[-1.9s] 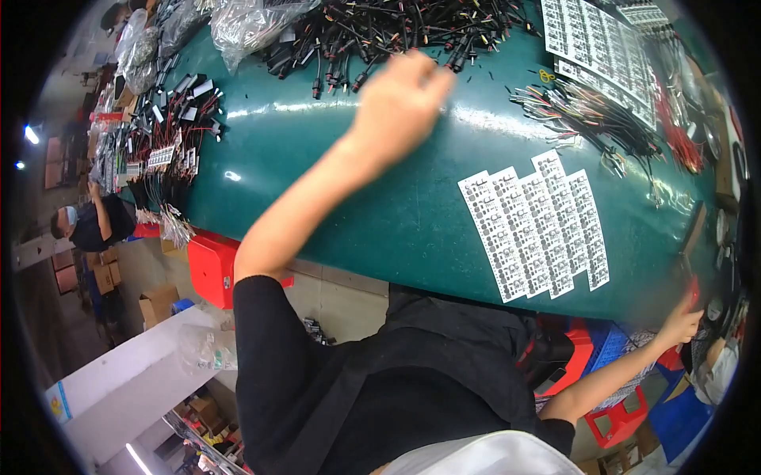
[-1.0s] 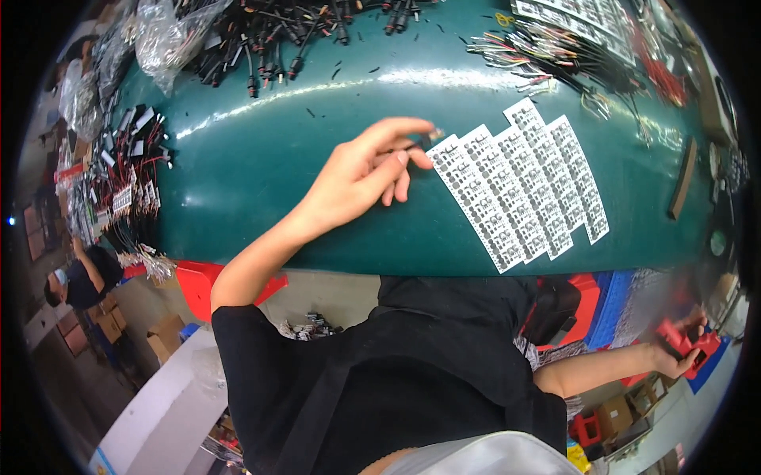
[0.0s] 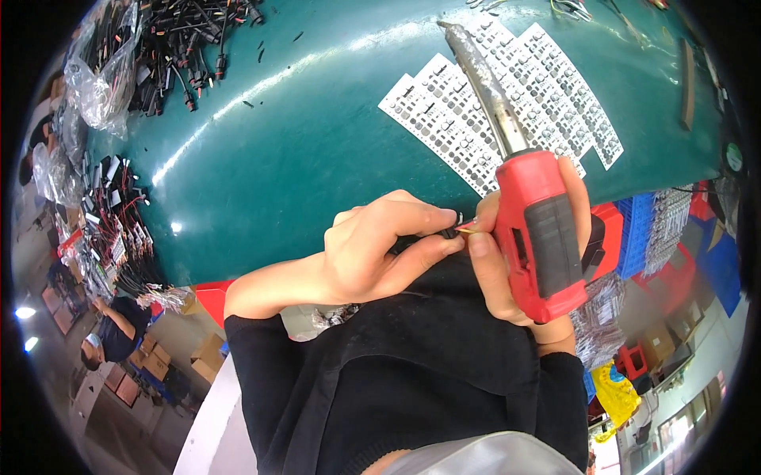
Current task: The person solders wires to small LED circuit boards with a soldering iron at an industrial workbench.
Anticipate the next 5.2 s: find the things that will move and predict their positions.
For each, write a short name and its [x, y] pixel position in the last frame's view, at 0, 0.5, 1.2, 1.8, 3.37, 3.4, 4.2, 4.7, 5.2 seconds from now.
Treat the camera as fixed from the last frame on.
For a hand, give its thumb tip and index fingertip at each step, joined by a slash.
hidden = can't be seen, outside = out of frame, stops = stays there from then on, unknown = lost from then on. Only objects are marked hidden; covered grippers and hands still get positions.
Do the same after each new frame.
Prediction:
red soldering gun: [531, 208] [530, 212] [519, 226] [554, 207] [516, 220] [518, 220] [530, 218] [546, 221] [555, 214]
short black connector cable: [440, 234] [453, 248] [448, 260] [408, 186] [377, 125] stops
left hand: [445, 232]/[443, 207] [447, 258]/[455, 235] [438, 272]/[437, 244] [385, 188]/[394, 179] [361, 127]/[370, 113] [361, 128]/[371, 113] unknown
right hand: [474, 236]/[550, 155] [479, 247]/[554, 159] [468, 262]/[527, 172] [507, 264]/[572, 151] [488, 261]/[526, 175] [487, 260]/[528, 173] [507, 262]/[550, 171] [520, 266]/[569, 171] [541, 253]/[584, 163]

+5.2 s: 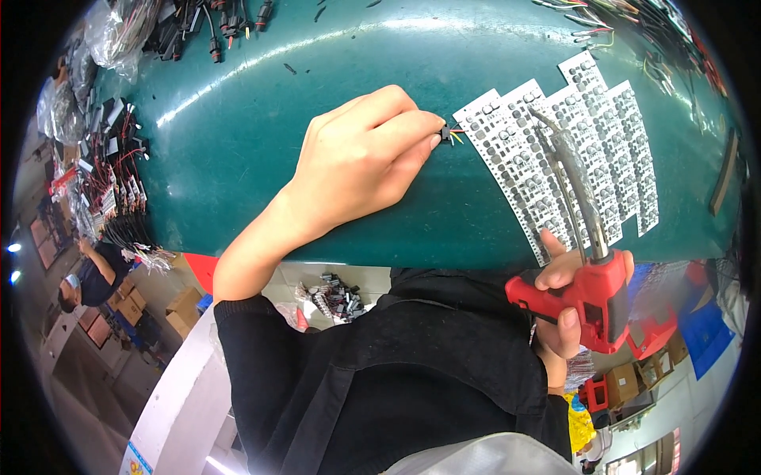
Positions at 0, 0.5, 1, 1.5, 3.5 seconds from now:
red soldering gun: [594, 279] [588, 270] [569, 266] [580, 273] [572, 263]
short black connector cable: [444, 134] [435, 139] [426, 155] [424, 156] [435, 151]
left hand: [425, 135]/[435, 123] [439, 141]/[438, 132] [438, 145]/[435, 139] [440, 146]/[432, 143] [441, 148]/[430, 148]
right hand: [576, 317]/[630, 234] [557, 310]/[619, 228] [534, 305]/[591, 226] [548, 313]/[605, 230] [535, 305]/[589, 223]

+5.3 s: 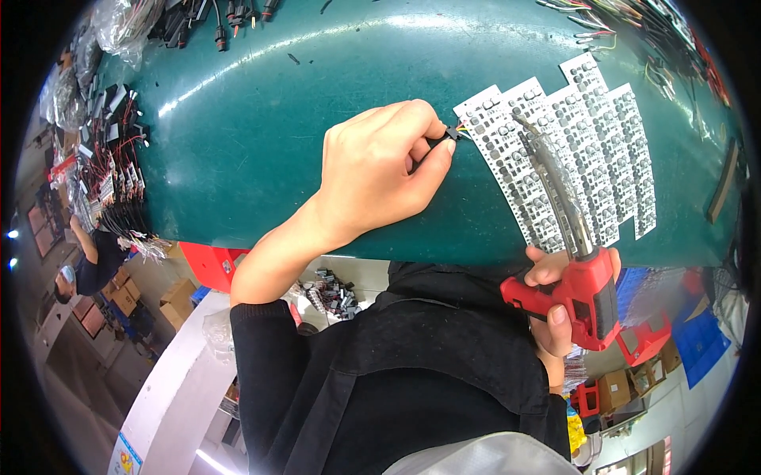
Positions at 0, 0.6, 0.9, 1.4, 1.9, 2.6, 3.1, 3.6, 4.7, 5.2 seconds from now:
red soldering gun: [587, 273] [568, 286] [561, 271] [555, 271] [561, 271] [547, 263] [546, 261] [570, 276] [579, 265] [549, 283]
short black connector cable: [434, 144] [435, 130] [434, 130] [433, 148] [429, 186] [433, 181] [431, 180] [434, 167] [440, 140] hidden
left hand: [439, 139]/[431, 138] [444, 134]/[436, 125] [440, 137]/[440, 122] [442, 132]/[445, 124] [451, 121]/[432, 118] [447, 116]/[431, 115] [446, 116]/[431, 115] unknown
right hand: [559, 314]/[615, 234] [532, 315]/[600, 246] [528, 303]/[587, 231] [518, 302]/[577, 237] [529, 299]/[587, 230] [516, 290]/[559, 226] [513, 290]/[565, 223] [534, 309]/[597, 236] [549, 297]/[608, 224] [513, 312]/[574, 248]

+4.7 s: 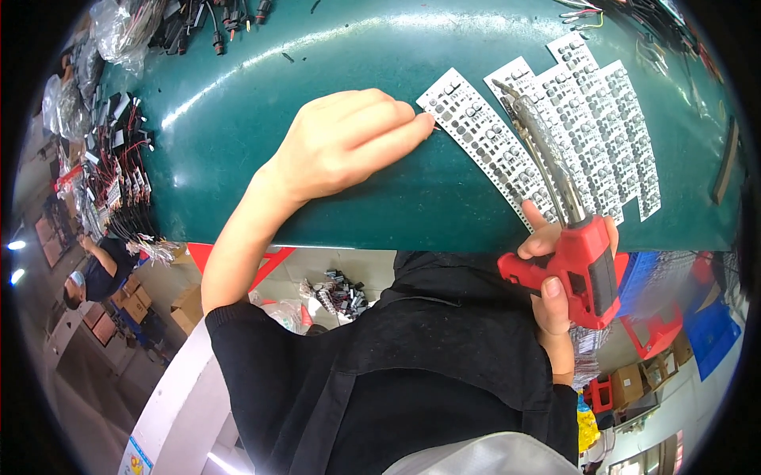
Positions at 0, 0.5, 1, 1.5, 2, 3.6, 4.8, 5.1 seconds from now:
red soldering gun: [583, 246] [552, 267] [538, 256] [531, 259] [589, 261] [544, 259] stops
short black connector cable: [433, 126] hidden hidden hidden hidden [390, 208] [403, 207] [406, 206]
white LED circuit board strip: [493, 142] [497, 143] [501, 142] [501, 144] [498, 145] [512, 145] stops
left hand: [399, 128]/[423, 112] [393, 126]/[426, 113] [395, 125]/[426, 111] [399, 125]/[427, 113] [400, 123]/[428, 110] [442, 119]/[438, 113] unknown
right hand: [553, 281]/[610, 203] [517, 299]/[577, 229] [510, 281]/[552, 219] [502, 285]/[544, 232] [558, 294]/[622, 218] [516, 281]/[564, 225] stops

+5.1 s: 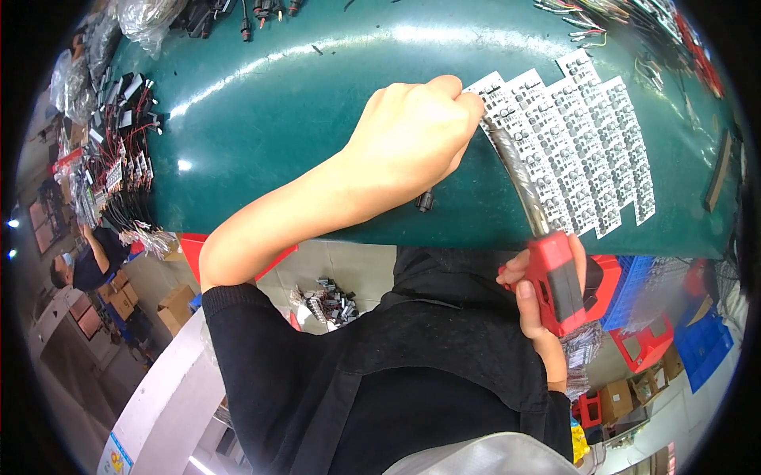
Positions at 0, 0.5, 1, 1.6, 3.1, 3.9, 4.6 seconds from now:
red soldering gun: [552, 258] [592, 265] [588, 253] [595, 237] [584, 238] [560, 253] [563, 255]
short black connector cable: [426, 199] [425, 201] [424, 200] [458, 110] stops
short black connector cable: hidden hidden hidden hidden [517, 253] [466, 120] [472, 120]
left hand: [460, 122]/[455, 115] [461, 124]/[454, 119] [458, 124]/[452, 122] [407, 61]/[390, 38] [497, 259]/[520, 226] [473, 128]/[460, 122] [477, 127]/[460, 124]
right hand: [524, 283]/[573, 226] [565, 297]/[623, 230] [558, 287]/[609, 218] [572, 267]/[612, 199] [527, 263]/[615, 201] [528, 278]/[577, 218] [531, 282]/[579, 222]

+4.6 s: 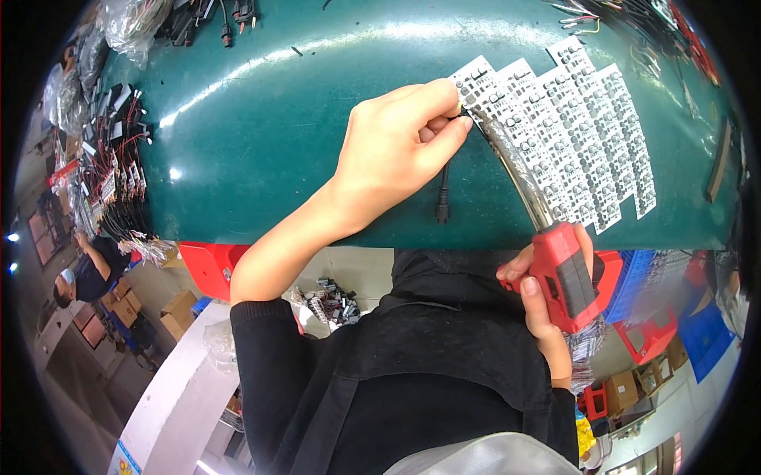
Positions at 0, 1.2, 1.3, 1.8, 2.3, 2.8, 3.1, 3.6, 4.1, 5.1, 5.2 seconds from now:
red soldering gun: [559, 252] [585, 249] [587, 248] [582, 248] [580, 247] [558, 267] [551, 260] [555, 263] [577, 269] [592, 248] [591, 248]
left hand: [464, 122]/[446, 119] [438, 129]/[450, 107] [436, 131]/[458, 120] [427, 145]/[455, 126] [417, 133]/[462, 119] [424, 123]/[457, 114] [431, 125]/[462, 113] [434, 134]/[473, 114] [435, 133]/[470, 114] [440, 123]/[466, 107] [437, 122]/[465, 106]
right hand: [527, 281]/[576, 217] [550, 279]/[607, 206] [553, 280]/[610, 206] [545, 284]/[603, 210] [546, 281]/[603, 209] [519, 294]/[580, 236] [516, 285]/[569, 228] [518, 285]/[575, 229] [541, 294]/[604, 230] [564, 281]/[612, 209] [562, 281]/[612, 209]

